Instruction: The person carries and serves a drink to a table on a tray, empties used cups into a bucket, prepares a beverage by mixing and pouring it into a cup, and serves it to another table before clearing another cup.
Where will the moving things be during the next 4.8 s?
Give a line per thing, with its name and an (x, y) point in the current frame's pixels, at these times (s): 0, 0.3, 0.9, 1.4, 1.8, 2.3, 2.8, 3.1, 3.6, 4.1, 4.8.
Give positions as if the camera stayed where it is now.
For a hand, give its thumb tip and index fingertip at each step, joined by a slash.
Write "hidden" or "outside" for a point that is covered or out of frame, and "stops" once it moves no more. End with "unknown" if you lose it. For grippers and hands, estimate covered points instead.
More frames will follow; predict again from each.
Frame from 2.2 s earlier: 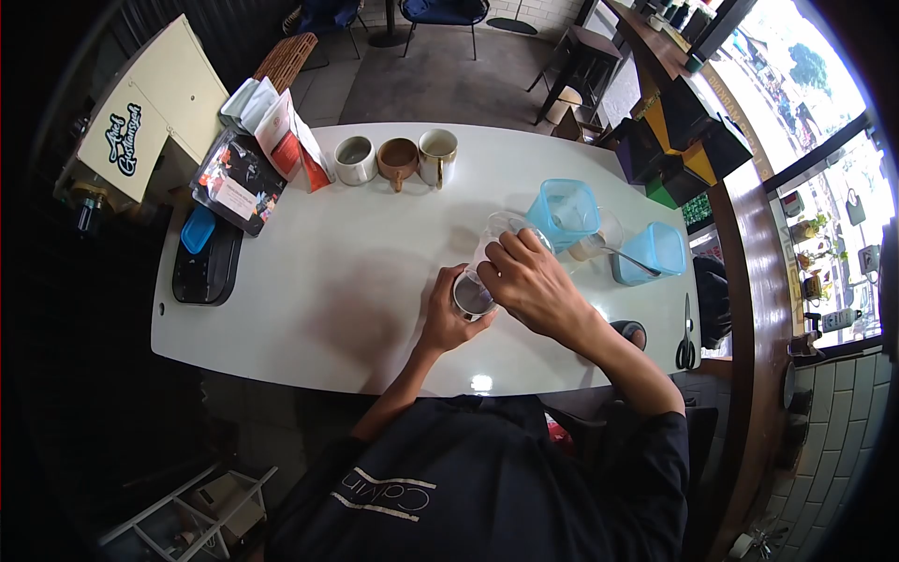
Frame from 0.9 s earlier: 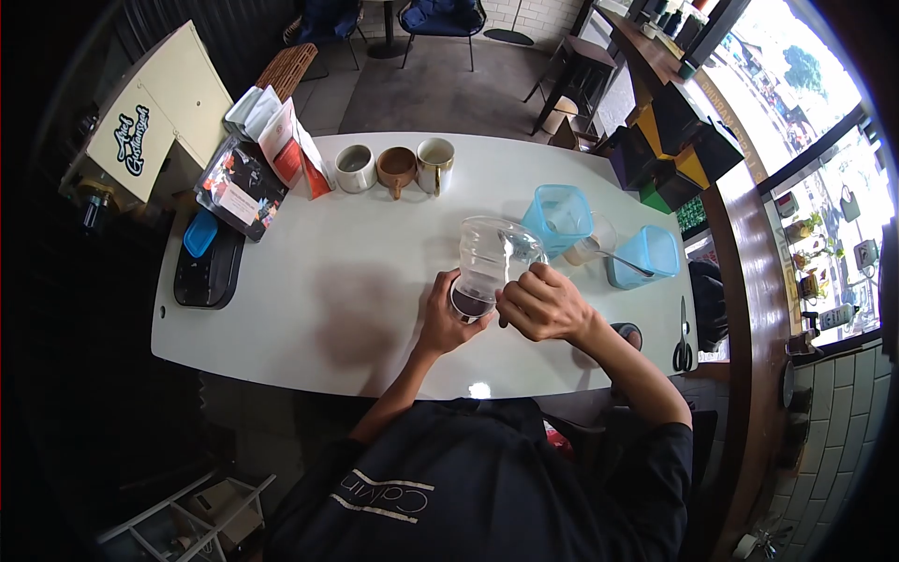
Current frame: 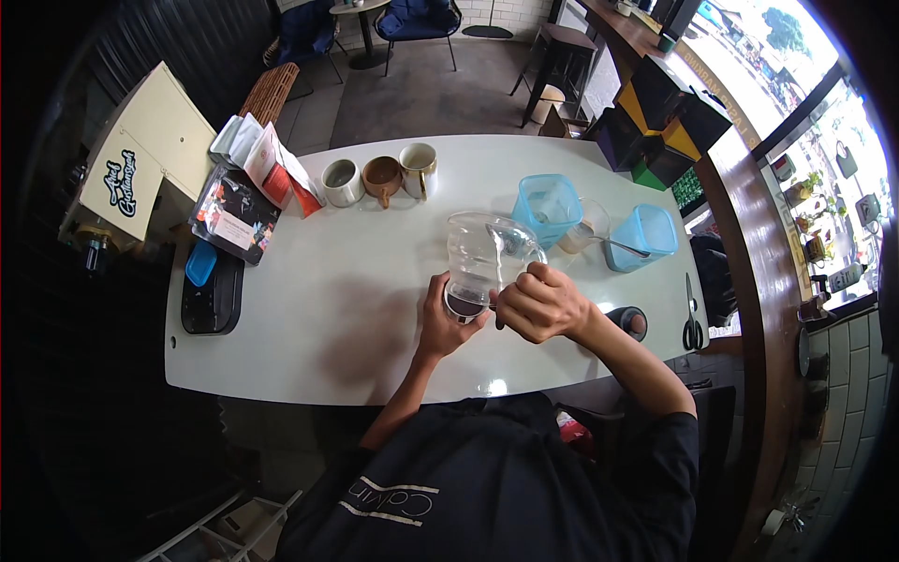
white mug with gold handle: (465, 301) (462, 303) (463, 300) (463, 299) (462, 298) (463, 298) (444, 293) (404, 284) (375, 275) stops
clear glass pitcher with spoon: (487, 253) (486, 257) (495, 255) (540, 256) (553, 285) (539, 284) (524, 284) (506, 286) stops
left hand: (487, 314)/(462, 279) (484, 315)/(461, 282) (486, 313)/(462, 276) (488, 311)/(465, 274) (488, 311)/(466, 274) (490, 313)/(468, 272) (472, 310)/(452, 270) (432, 298)/(408, 259) (401, 283)/(361, 242) (396, 259)/(377, 222) (555, 226)/(547, 168)
right hand: (500, 295)/(508, 300) (498, 298)/(509, 302) (505, 295)/(517, 300) (566, 249)/(580, 259) (585, 268)/(596, 282) (564, 276)/(577, 290) (547, 278)/(560, 286) (530, 279)/(544, 288) (523, 286)/(536, 298) (531, 306)/(538, 304) (577, 332)/(580, 328)

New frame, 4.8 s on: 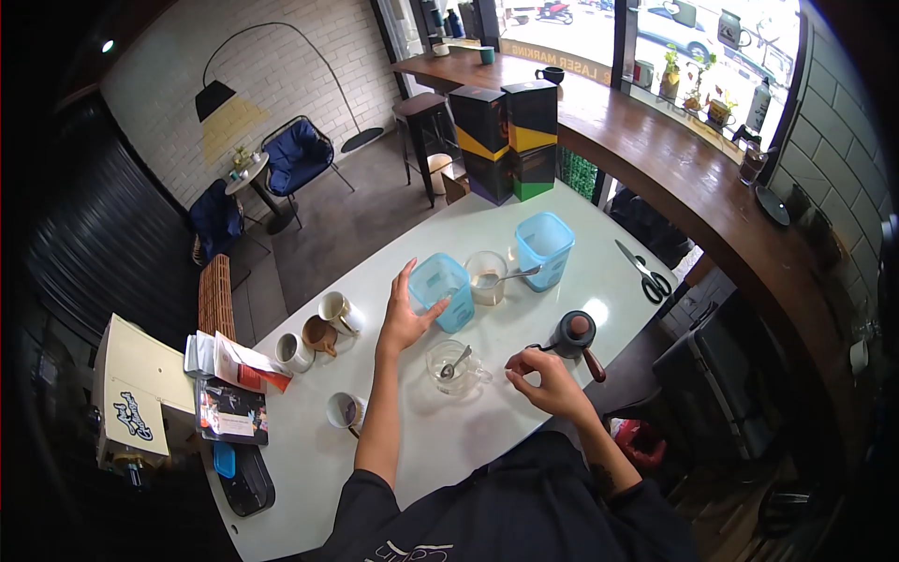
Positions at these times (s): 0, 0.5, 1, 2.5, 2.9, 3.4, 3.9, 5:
white mug with gold handle: (346, 412) (346, 412) (346, 412) (346, 412) (346, 412) (346, 412) (346, 412) (271, 470)
round dark brown serving tray: hidden hidden hidden outside outside outside outside (333, 549)
left hand: (446, 301)/(413, 260) (464, 324)/(432, 275) (459, 321)/(427, 273) outside outside outside outside outside
right hand: (510, 375)/(512, 369) (517, 384)/(518, 379) (507, 388)/(507, 383) outside outside outside (404, 513)/(404, 510) (283, 491)/(294, 495)

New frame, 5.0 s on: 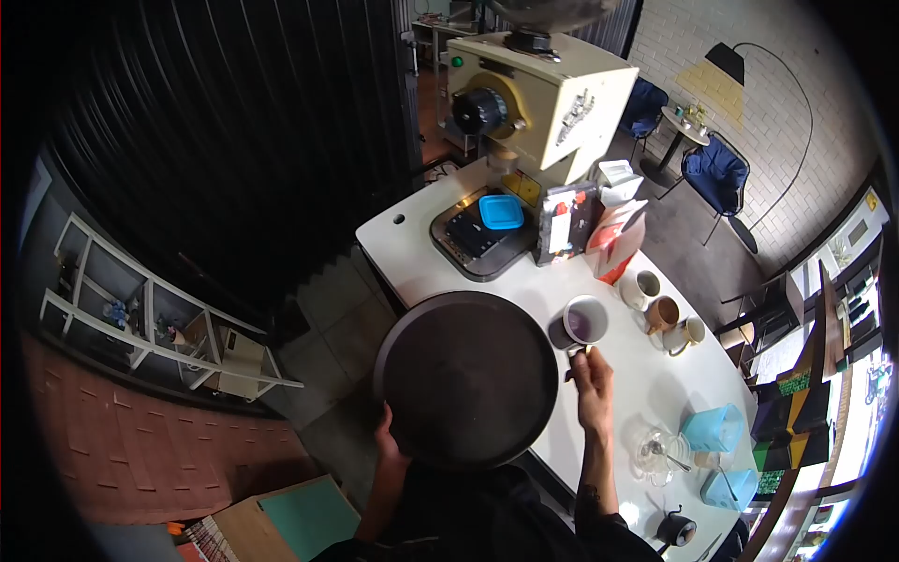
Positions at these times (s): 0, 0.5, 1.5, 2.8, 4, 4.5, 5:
white mug with gold handle: (580, 325) (349, 303) (319, 192) (430, 108) (582, 96) (635, 106) (669, 110)
round dark brown serving tray: (465, 379) (347, 320) (312, 175) (423, 88) (586, 79) (637, 90) (671, 96)
left hand: (384, 405)/(404, 393) (288, 353)/(309, 344) (269, 198)/(282, 199) (407, 91)/(413, 99) (568, 76)/(572, 87) (616, 86)/(615, 96) (650, 91)/(650, 100)
right hand: (577, 354)/(568, 361) (356, 323)/(359, 330) (363, 170)/(384, 183) (451, 111)/(454, 115) (605, 104)/(602, 107) (660, 115)/(656, 118) (691, 118)/(688, 120)

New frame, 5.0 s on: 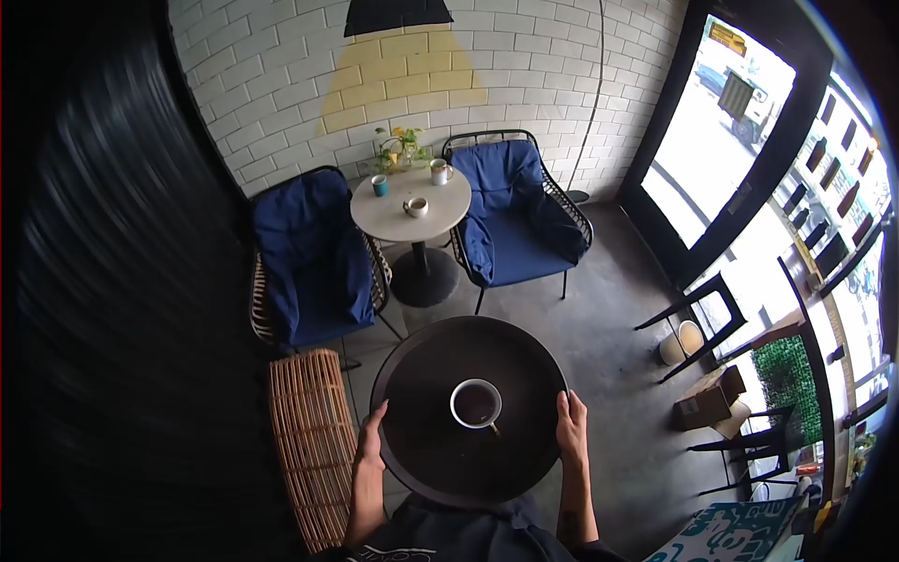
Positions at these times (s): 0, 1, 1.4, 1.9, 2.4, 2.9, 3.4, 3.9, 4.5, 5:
white mug with gold handle: (476, 405) (426, 209) (404, 196) (388, 213) (380, 204) (380, 197) (388, 156) (444, 132) (443, 169) (444, 172)
round dark brown serving tray: (469, 410) (423, 204) (400, 187) (392, 204) (384, 197) (383, 190) (392, 197) (383, 191) (382, 198) (381, 199)
white mug with gold handle: (440, 171) (440, 171) (440, 171) (440, 172) (425, 172) (412, 136) stops
left hand: (383, 405)/(396, 400) (368, 219)/(369, 239) (351, 199)/(355, 219) (343, 207)/(347, 222) (339, 200)/(346, 213) (342, 190)/(349, 205) (348, 197)/(353, 211) (341, 190)/(347, 205) (340, 196)/(346, 212) (339, 198)/(344, 214)
right hand: (561, 391)/(557, 406) (470, 176)/(470, 185) (448, 164)/(442, 173) (435, 176)/(446, 163) (419, 174)/(429, 164) (400, 135)/(404, 131) (391, 155)/(389, 140) (434, 131)/(443, 120) (436, 167)/(443, 156) (432, 172)/(431, 166)

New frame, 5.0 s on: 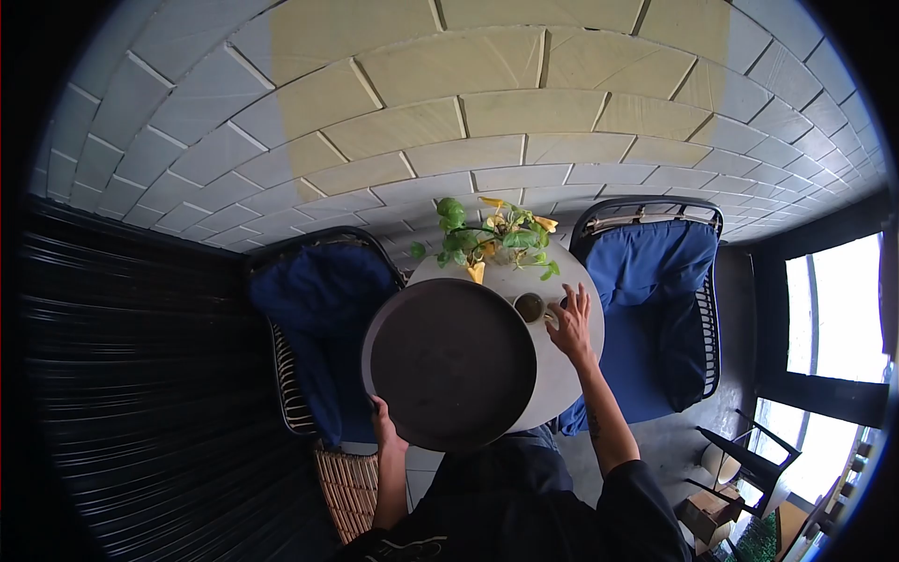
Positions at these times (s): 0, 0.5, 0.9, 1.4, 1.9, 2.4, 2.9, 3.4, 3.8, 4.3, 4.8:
round dark brown serving tray: (449, 365) (444, 367) (439, 368) (431, 369) (434, 372) (524, 403) (594, 552) outside outside (714, 549) (754, 488)
white mug with gold handle: (530, 308) (530, 308) (519, 317) (509, 315) (521, 345) (628, 525) outside outside outside outside (787, 552)
left hand: (373, 395)/(386, 391) (368, 400)/(384, 393) (365, 399)/(380, 393) (359, 402)/(374, 396) (358, 391)/(375, 385) (438, 387)/(449, 376) (581, 533)/(582, 519) outside outside (735, 525)/(723, 523) (764, 478)/(752, 472)
right hand: (550, 322)/(551, 307) (542, 336)/(541, 328) (538, 334)/(537, 325) (526, 328)/(529, 327) (548, 355)/(546, 346) (594, 485)/(603, 474) outside outside outside outside (760, 546)/(756, 552)

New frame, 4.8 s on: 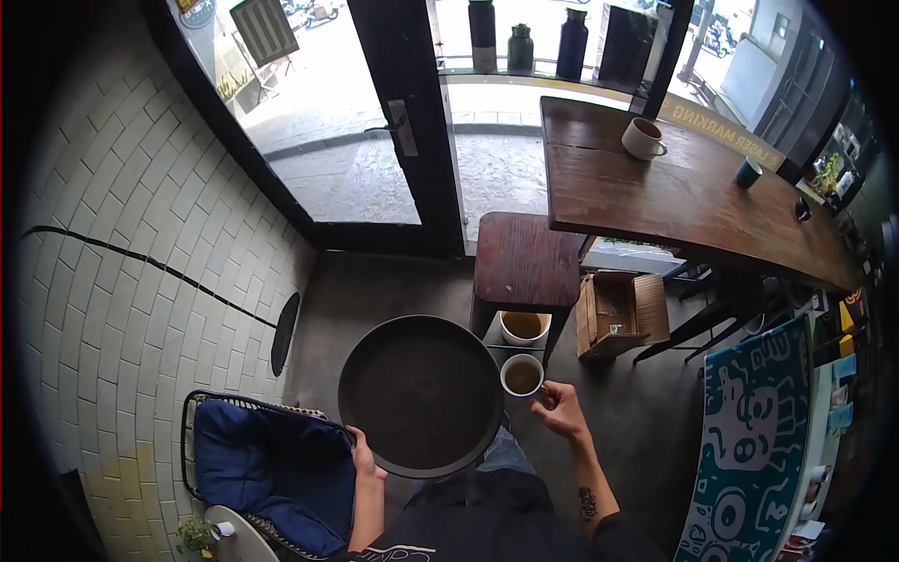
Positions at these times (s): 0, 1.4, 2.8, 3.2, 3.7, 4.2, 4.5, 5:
round dark brown serving tray: (421, 396) (462, 426) (452, 398) (572, 452) (646, 557) outside outside hidden
white mug with gold handle: (523, 375) (524, 341) (547, 374) (607, 474) outside outside outside hidden
left hand: (349, 425)/(368, 421) (411, 444)/(425, 451) (393, 386)/(404, 396) (534, 406)/(531, 419) (646, 516)/(627, 518) outside outside unknown
right hand: (530, 403)/(548, 405) (528, 317)/(526, 323) (540, 386)/(547, 396) (588, 487)/(592, 484) outside outside unknown

